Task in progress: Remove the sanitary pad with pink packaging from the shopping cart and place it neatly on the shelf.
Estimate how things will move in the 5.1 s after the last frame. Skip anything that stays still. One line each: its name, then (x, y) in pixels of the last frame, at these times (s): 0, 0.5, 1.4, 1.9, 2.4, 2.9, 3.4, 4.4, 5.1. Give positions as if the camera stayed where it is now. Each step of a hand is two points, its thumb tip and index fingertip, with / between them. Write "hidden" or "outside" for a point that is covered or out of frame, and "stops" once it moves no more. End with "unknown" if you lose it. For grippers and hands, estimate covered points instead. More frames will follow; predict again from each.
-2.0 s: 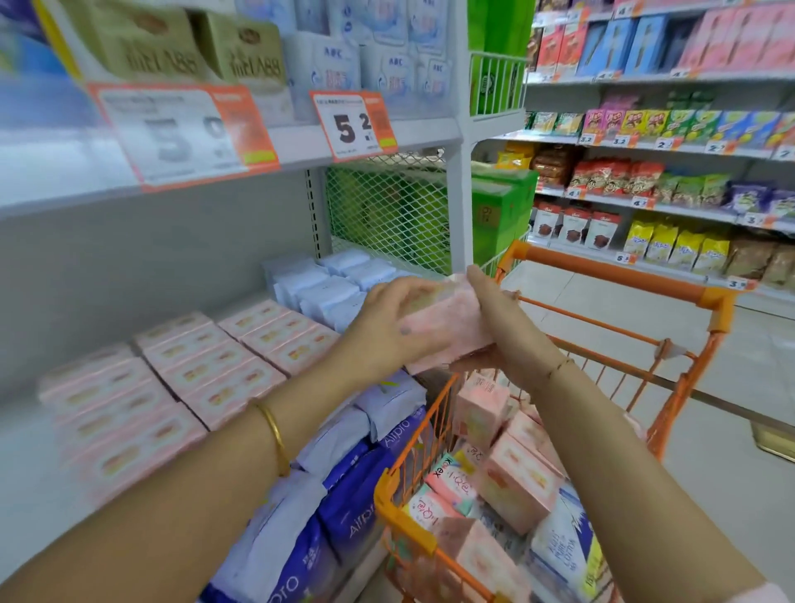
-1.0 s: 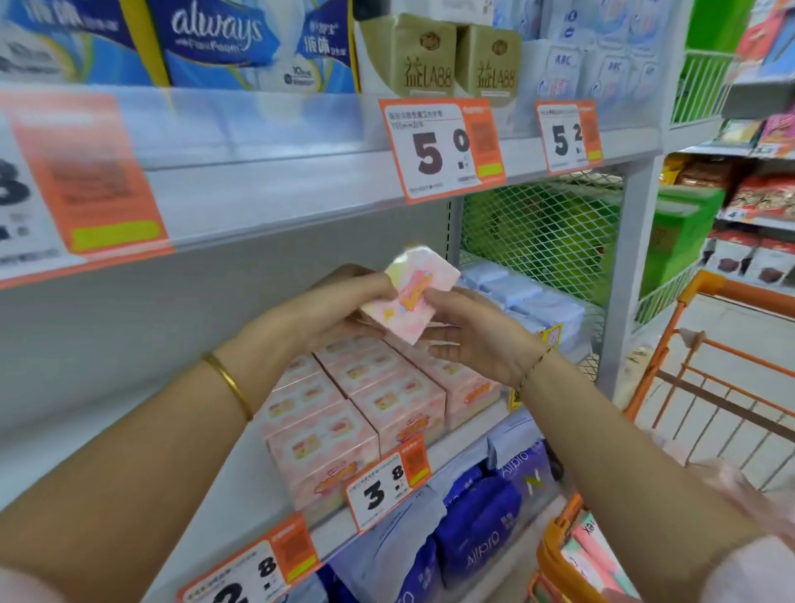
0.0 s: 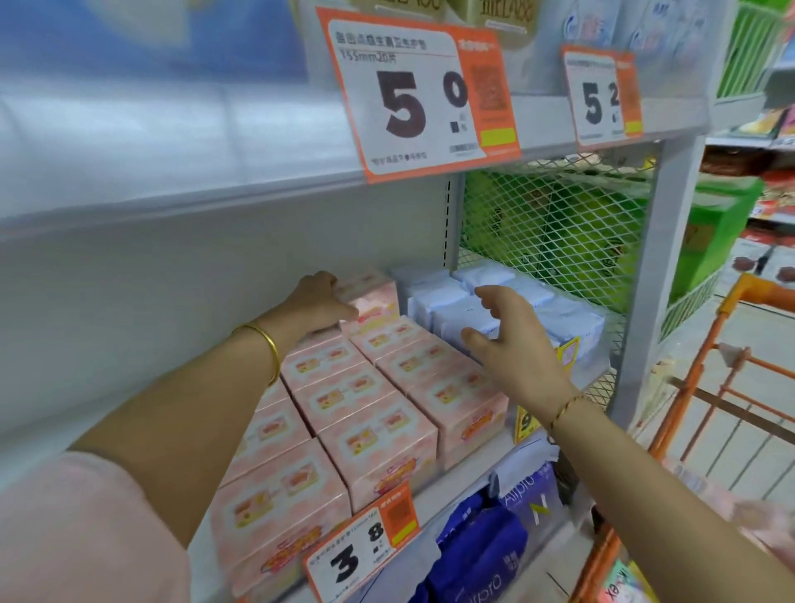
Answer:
pink sanitary pad box: (369, 301) (384, 315) (362, 316) stops
pink sanitary pad box: hidden hidden outside (663, 535) (401, 440) (225, 292) (230, 344) stops
left hand: (356, 313)/(335, 284) (399, 305)/(390, 300) (679, 515)/(690, 484) (667, 514)/(599, 413) (396, 382)/(419, 345) (228, 295)/(221, 251) (212, 351)/(236, 329) (662, 549)/(692, 527) (724, 568)/(754, 539)
right hand: (465, 323)/(478, 281) (568, 363)/(576, 314) outside/(707, 578) (654, 419)/(685, 441) (434, 380)/(416, 362) (338, 320)/(352, 303) (355, 338)/(356, 326) (784, 599)/(772, 561) outside

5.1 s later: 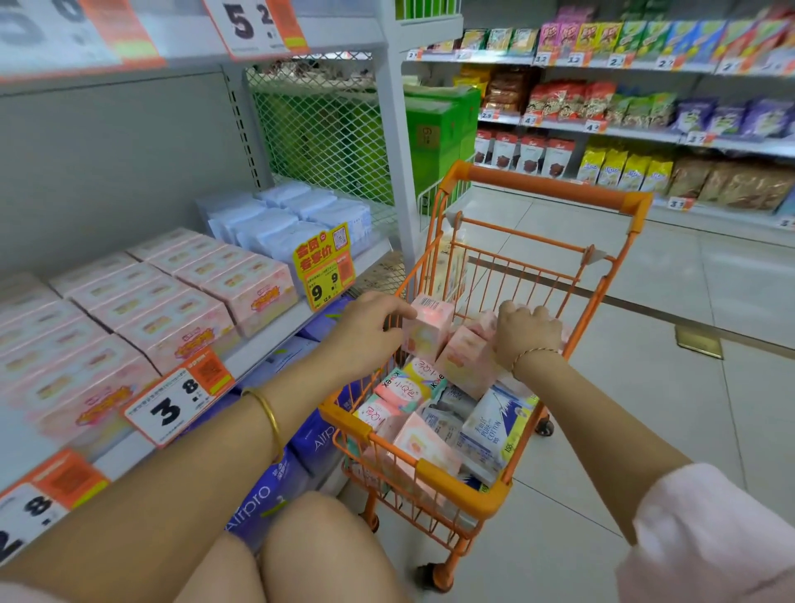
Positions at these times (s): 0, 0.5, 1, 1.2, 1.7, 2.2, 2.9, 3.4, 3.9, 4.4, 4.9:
pink sanitary pad box: (537, 338) (370, 296) (169, 275) (100, 242) (49, 222) (84, 260) stops
pink sanitary pad box: hidden (543, 330) (543, 330) (543, 330) (543, 330) (543, 330) (543, 330) (540, 335) (535, 334) (417, 278) (215, 270)
left hand: (397, 326)/(415, 308) (372, 297)/(357, 270) (104, 241)/(134, 261) (64, 220)/(64, 198) (55, 219)/(14, 205) (72, 264)/(57, 269) (392, 303)/(401, 282) (403, 300)/(414, 282) (411, 303)/(414, 279) (446, 308)/(416, 247) (197, 235)/(248, 253)
right hand: (500, 340)/(509, 313) (378, 229)/(377, 271) (177, 252)/(186, 228) (107, 225)/(124, 194) (137, 240)/(153, 203) (163, 242)/(169, 209) (462, 316)/(470, 298) (510, 323)/(527, 309) (508, 328)/(527, 301) (412, 241)/(436, 256) (258, 263)/(243, 216)

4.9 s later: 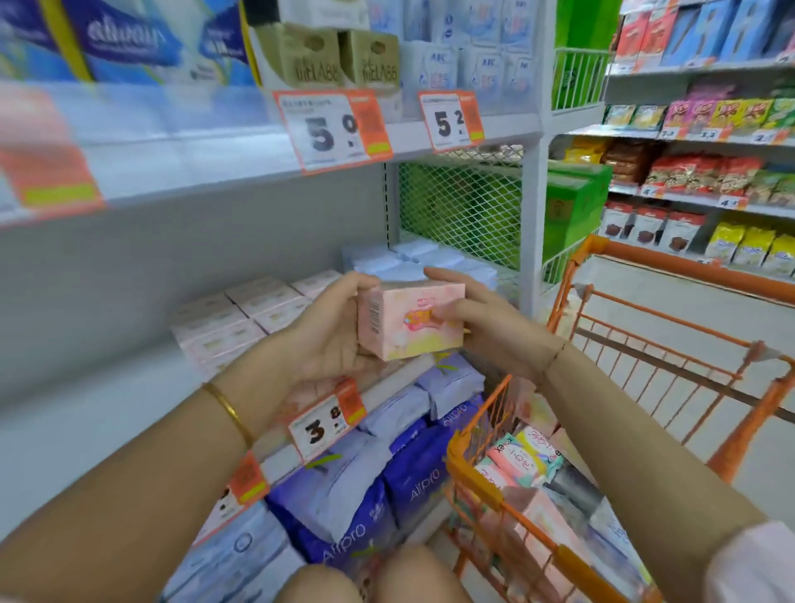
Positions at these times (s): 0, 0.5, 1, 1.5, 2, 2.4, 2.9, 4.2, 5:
pink sanitary pad box: (412, 321) (321, 250) (298, 253) (312, 269) (305, 274) stops
pink sanitary pad box: (548, 394) (548, 394) (548, 394) (548, 394) (548, 394) (535, 394) (481, 376) (261, 356) (250, 357)
left hand: (384, 286)/(417, 306) (324, 247)/(310, 232) (306, 262)/(279, 249) (312, 253)/(317, 250) (537, 384)/(550, 360) (515, 391)/(524, 372) (487, 353)/(477, 353) (237, 384)/(182, 337) (464, 416)/(474, 381)
right hand: (433, 317)/(421, 275) (351, 252)/(373, 217) (360, 268)/(368, 245) (378, 266)/(385, 243) (594, 376)/(588, 356) (540, 394)/(550, 362) (490, 403)/(503, 317) (294, 359)/(298, 337) (516, 430)/(522, 421)

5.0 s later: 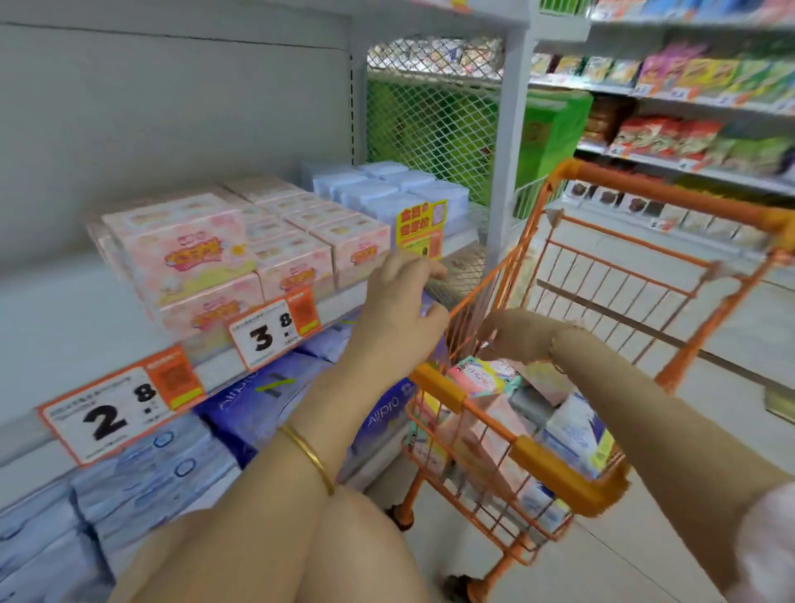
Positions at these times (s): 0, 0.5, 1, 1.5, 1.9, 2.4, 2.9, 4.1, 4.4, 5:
pink sanitary pad box: (487, 445) (487, 445) (507, 369) (417, 258) (322, 233) (297, 218) (111, 120) (142, 199) (160, 196) (160, 196)
left hand: (429, 310)/(441, 279) (442, 307)/(459, 284) (435, 309)/(454, 287) (428, 284)/(403, 223) (272, 212)/(298, 224) (214, 178)/(248, 181) (18, 70)/(13, 50) (100, 192)/(107, 199) (80, 123)/(51, 98) (514, 301)/(524, 287)
right hand: (480, 342)/(486, 336) (474, 402)/(462, 391) (494, 336)/(490, 330) (463, 186)/(422, 226) (359, 217)/(344, 175) (284, 221)/(303, 151) (132, 145)/(162, 53) (217, 226)/(180, 203) (296, 213)/(280, 152) (547, 351)/(550, 317)

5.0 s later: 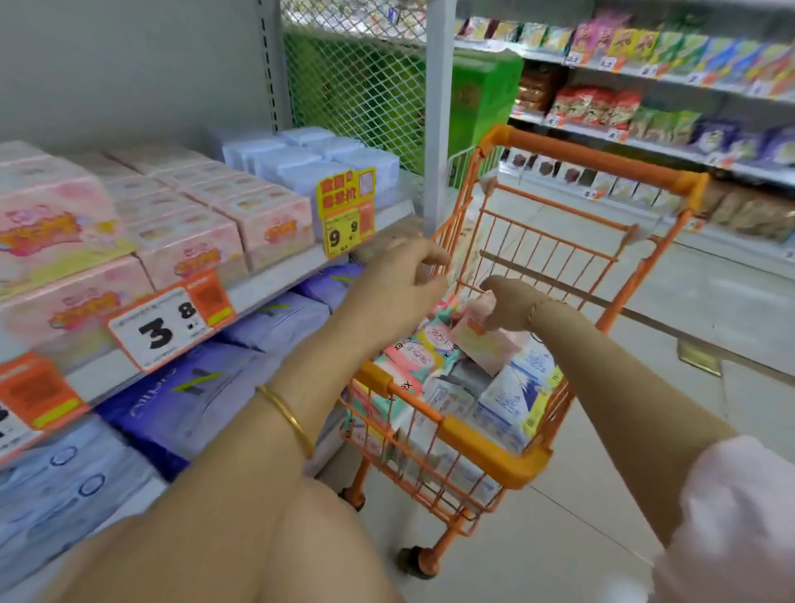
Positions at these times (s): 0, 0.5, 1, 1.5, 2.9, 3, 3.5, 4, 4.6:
pink sanitary pad box: (487, 342) (476, 336) (397, 250) outside outside outside stops
pink sanitary pad box: hidden hidden (497, 326) (497, 326) (497, 326) (497, 326) (497, 326) (497, 326) (481, 313)
left hand: (439, 275)/(449, 259) (429, 266)/(440, 250) (430, 253)/(399, 193) outside/(22, 88) outside outside (186, 111)/(186, 70) (430, 267)/(436, 258) (415, 275)/(423, 262)
right hand: (481, 324)/(484, 289) (479, 325)/(491, 304) (409, 189)/(408, 232) (57, 127)/(18, 35) outside outside (291, 169)/(288, 156) (512, 297)/(515, 275) (487, 318)/(498, 287)

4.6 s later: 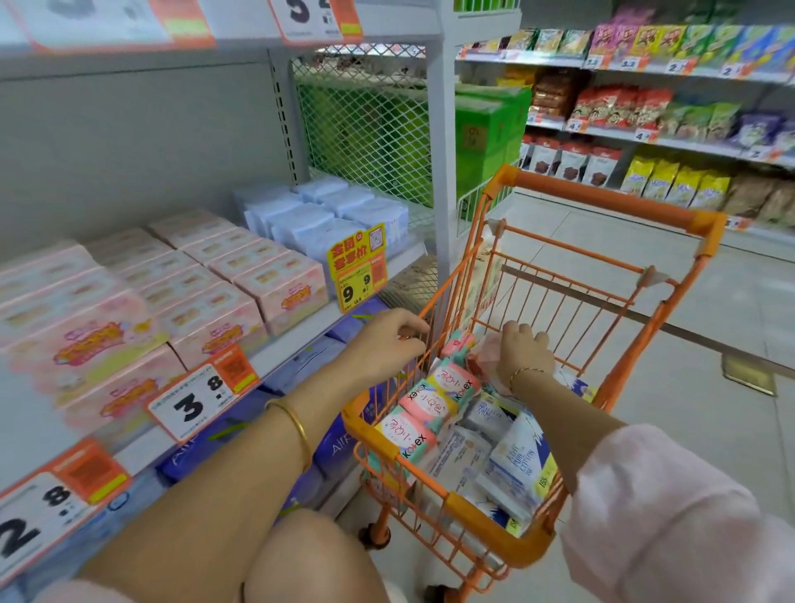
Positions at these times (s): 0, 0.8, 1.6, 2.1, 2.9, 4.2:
pink sanitary pad box: (494, 358) (223, 274) outside outside (8, 241) (16, 255)
left hand: (422, 338)/(430, 321) (190, 227)/(216, 241) outside outside outside (388, 369)/(407, 347)
right hand: (501, 362)/(511, 329) (260, 207)/(253, 221) (14, 248)/(44, 239) (14, 290)/(51, 283) (13, 287)/(47, 281) (417, 419)/(419, 408)

